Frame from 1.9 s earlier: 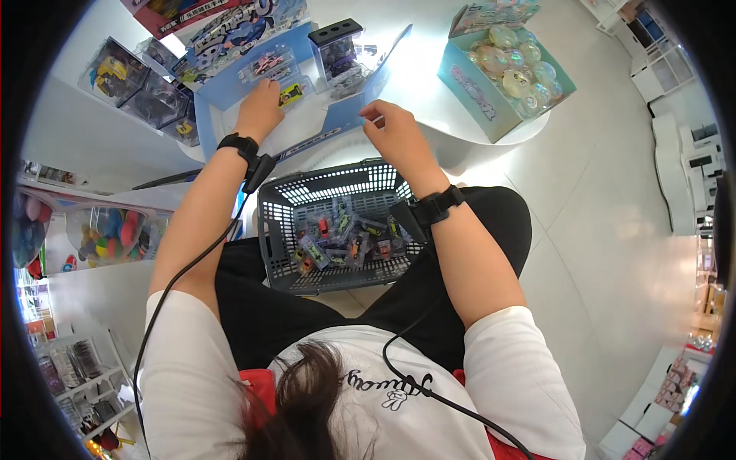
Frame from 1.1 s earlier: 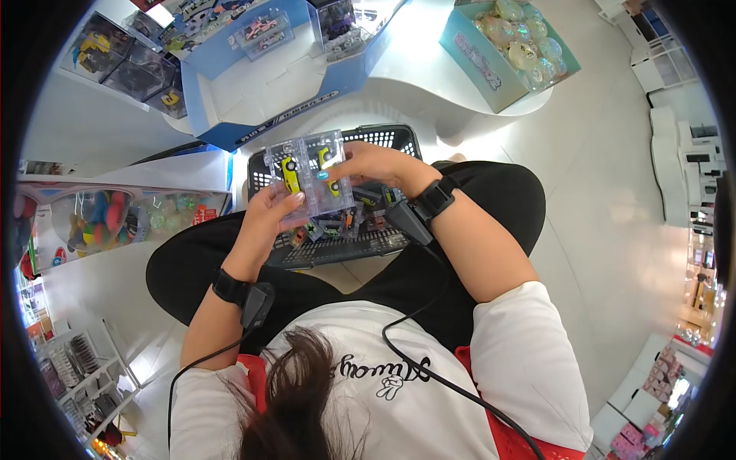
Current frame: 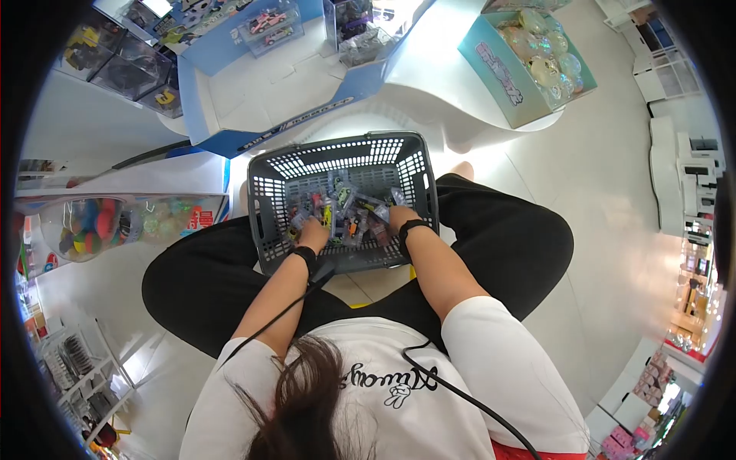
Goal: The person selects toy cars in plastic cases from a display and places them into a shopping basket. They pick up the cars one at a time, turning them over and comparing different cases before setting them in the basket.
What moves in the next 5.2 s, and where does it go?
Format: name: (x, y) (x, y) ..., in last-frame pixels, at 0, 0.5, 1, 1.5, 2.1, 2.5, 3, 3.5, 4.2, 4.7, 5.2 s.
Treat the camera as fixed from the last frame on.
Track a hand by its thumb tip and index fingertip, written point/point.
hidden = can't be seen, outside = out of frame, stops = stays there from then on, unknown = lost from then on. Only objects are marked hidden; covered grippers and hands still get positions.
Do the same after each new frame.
pink striped car in clear case: (267, 21) (267, 21) (278, 15) (275, 27) (286, 171) (274, 227) (338, 212) (338, 216) hidden hidden hidden
pink and green car in clear case: (276, 37) (276, 37) (282, 32) (283, 41) (335, 168) (400, 195) (383, 201) hidden hidden hidden hidden
clear display box with black lid: (350, 16) (350, 16) (350, 16) (350, 16) (350, 16) (350, 16) (350, 16) (350, 16) (357, 8) outside (469, 64)
left hand: (324, 229)/(313, 218) (336, 189)/(344, 171) (254, 38)/(262, 9) (266, 45)/(254, 30) (293, 194)/(294, 174) (274, 244)/(273, 228) (338, 223)/(328, 214) (337, 223)/(338, 208) (349, 6)/outside outside (467, 54)/(468, 18)
right hand: (391, 220)/(394, 218) (361, 192)/(345, 171) (414, 83)/(408, 73) (403, 92)/(397, 84) (344, 189)/(331, 170) (407, 209)/(405, 196) (391, 211)/(392, 207) (382, 216)/(381, 213) (397, 175)/(395, 171) (406, 177)/(402, 172) (406, 177)/(400, 172)

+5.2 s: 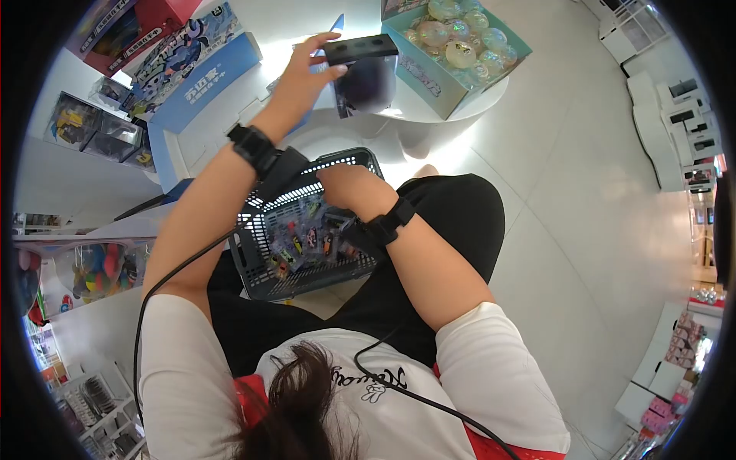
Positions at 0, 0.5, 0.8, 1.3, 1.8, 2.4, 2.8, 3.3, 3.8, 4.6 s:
gray model in black-based clear case: (287, 82) (288, 81) (290, 80) (222, 89) (303, 245) (312, 205) (312, 205) (312, 205) (312, 205) hidden
red car in clear case: (305, 48) (305, 48) (305, 48) (305, 48) (305, 48) (305, 48) (308, 47) (302, 55) (285, 48) (195, 167)
left hand: (341, 68)/(337, 36) (335, 46)/(326, 15) (283, 82)/(273, 66) (224, 110)/(218, 105) (295, 258)/(286, 242) (265, 59)/(276, 45) (291, 60)/(304, 40) (303, 60)/(299, 45) (263, 55)/(274, 32) (164, 217)/(141, 212)
right hand: (331, 189)/(328, 186) (332, 191)/(324, 179) (327, 191)/(325, 187) (314, 187)/(306, 175) (305, 208)/(298, 193) (302, 132)/(297, 121) (320, 122)/(315, 115) (313, 131)/(311, 125) (305, 119)/(305, 116) (215, 184)/(205, 145)

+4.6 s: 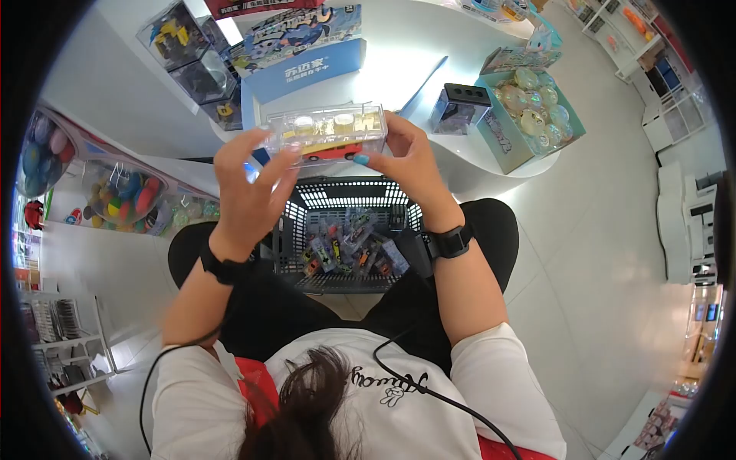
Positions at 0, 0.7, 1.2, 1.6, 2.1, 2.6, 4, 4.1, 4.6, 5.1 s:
red car in clear case: (327, 136) (297, 137) (386, 174) (424, 204) (455, 219) (445, 260) (382, 265) (383, 271) (392, 288) (410, 280)
right hand: (357, 157)/(356, 121) (311, 198)/(331, 136) (403, 205)/(354, 193) (404, 236)/(388, 204) (397, 255)/(420, 218) (379, 311)/(411, 256) (389, 286)/(398, 287) (393, 293)/(397, 294) (416, 300)/(399, 293) (429, 288)/(394, 312)

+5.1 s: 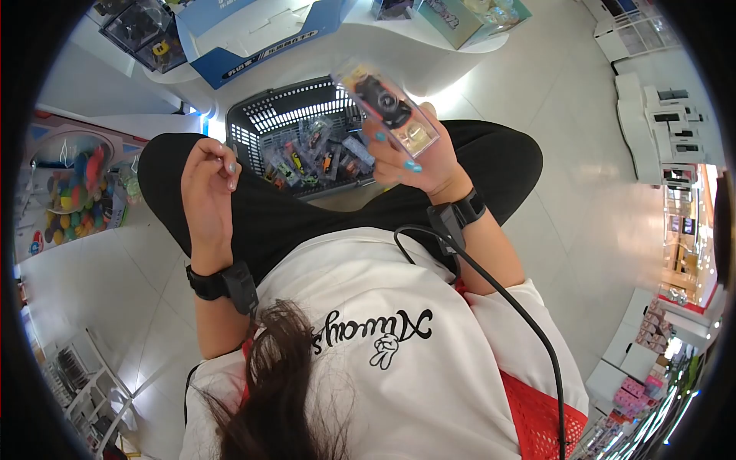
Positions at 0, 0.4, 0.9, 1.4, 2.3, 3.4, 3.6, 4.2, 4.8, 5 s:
red car in clear case: (386, 109) (347, 110) (308, 134) (312, 138) (302, 135) (273, 72) (261, 73) (281, 115) (267, 148) (266, 144)
left hand: (216, 159)/(221, 153) (245, 150)/(252, 128) (267, 158)/(275, 127) (253, 162)/(268, 126) (240, 141)/(283, 131) (251, 78)/(254, 56) (243, 80)/(245, 58) (270, 112)/(266, 103) (252, 153)/(256, 143) (255, 157)/(261, 145)
right hand: (411, 102)/(378, 130) (363, 118)/(328, 129) (299, 179)/(295, 151) (294, 194)/(291, 159) (305, 168)/(304, 180) (321, 142)/(312, 129) (311, 140)/(301, 135) (349, 137)/(342, 129) (337, 152)/(337, 150) (330, 157)/(331, 148)

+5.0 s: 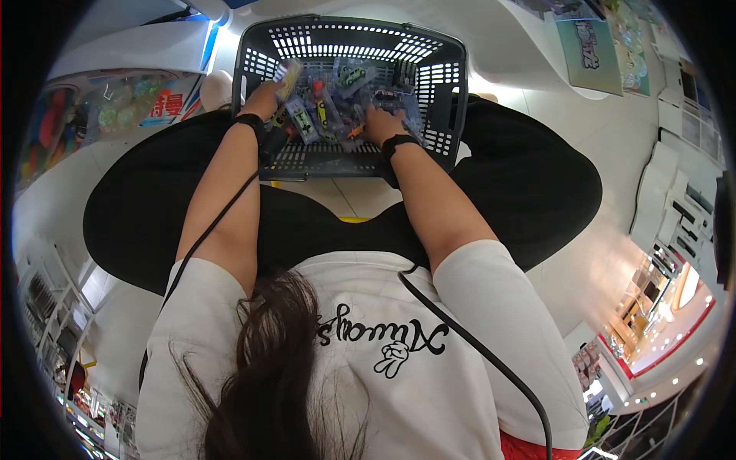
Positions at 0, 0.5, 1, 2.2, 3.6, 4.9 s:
yellow car in clear case: (322, 112) (322, 112) (348, 90) (374, 82) (506, 18) hidden
yellow car in clear case: hidden hidden (281, 105) (291, 65) (393, 24) outside
left hand: (270, 97)/(282, 81) (290, 120)/(303, 98) (275, 107)/(287, 93) (288, 76)/(279, 68) (404, 14)/outside outside
right hand: (367, 126)/(371, 114) (328, 131)/(321, 120) (342, 115)/(339, 103) (424, 116)/(368, 53) (471, 19)/outside outside

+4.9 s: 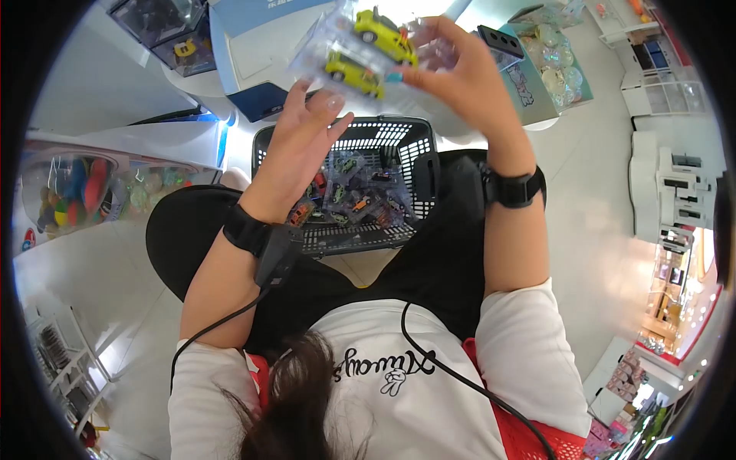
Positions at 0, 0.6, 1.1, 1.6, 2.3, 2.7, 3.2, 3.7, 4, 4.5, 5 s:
yellow car in clear case: (385, 37) (247, 13) (249, 12) hidden hidden hidden hidden hidden hidden hidden hidden
yellow car in clear case: (351, 75) (257, 28) (258, 28) hidden hidden hidden hidden hidden hidden hidden hidden
pale green SUV in clear case: hidden hidden hidden hidden hidden hidden (360, 154) (300, 171) (265, 171) (249, 151) (268, 156)
left hand: (330, 101)/(327, 77) (323, 112)/(334, 101) (325, 114)/(350, 112) (350, 220)/(352, 204) (332, 275)/(326, 263) (334, 245)/(330, 236) (329, 212)/(325, 202) (291, 182)/(287, 158) (256, 173)/(248, 156) (237, 156)/(229, 138) (253, 157)/(251, 150)
right hand: (398, 69)/(408, 34) outside outside (252, 40)/outside (362, 176)/(354, 164) (356, 163)/(345, 153) (362, 165)/(358, 156) (317, 178)/(304, 162) (317, 183)/(326, 163) (332, 183)/(355, 166) (343, 187)/(328, 173)

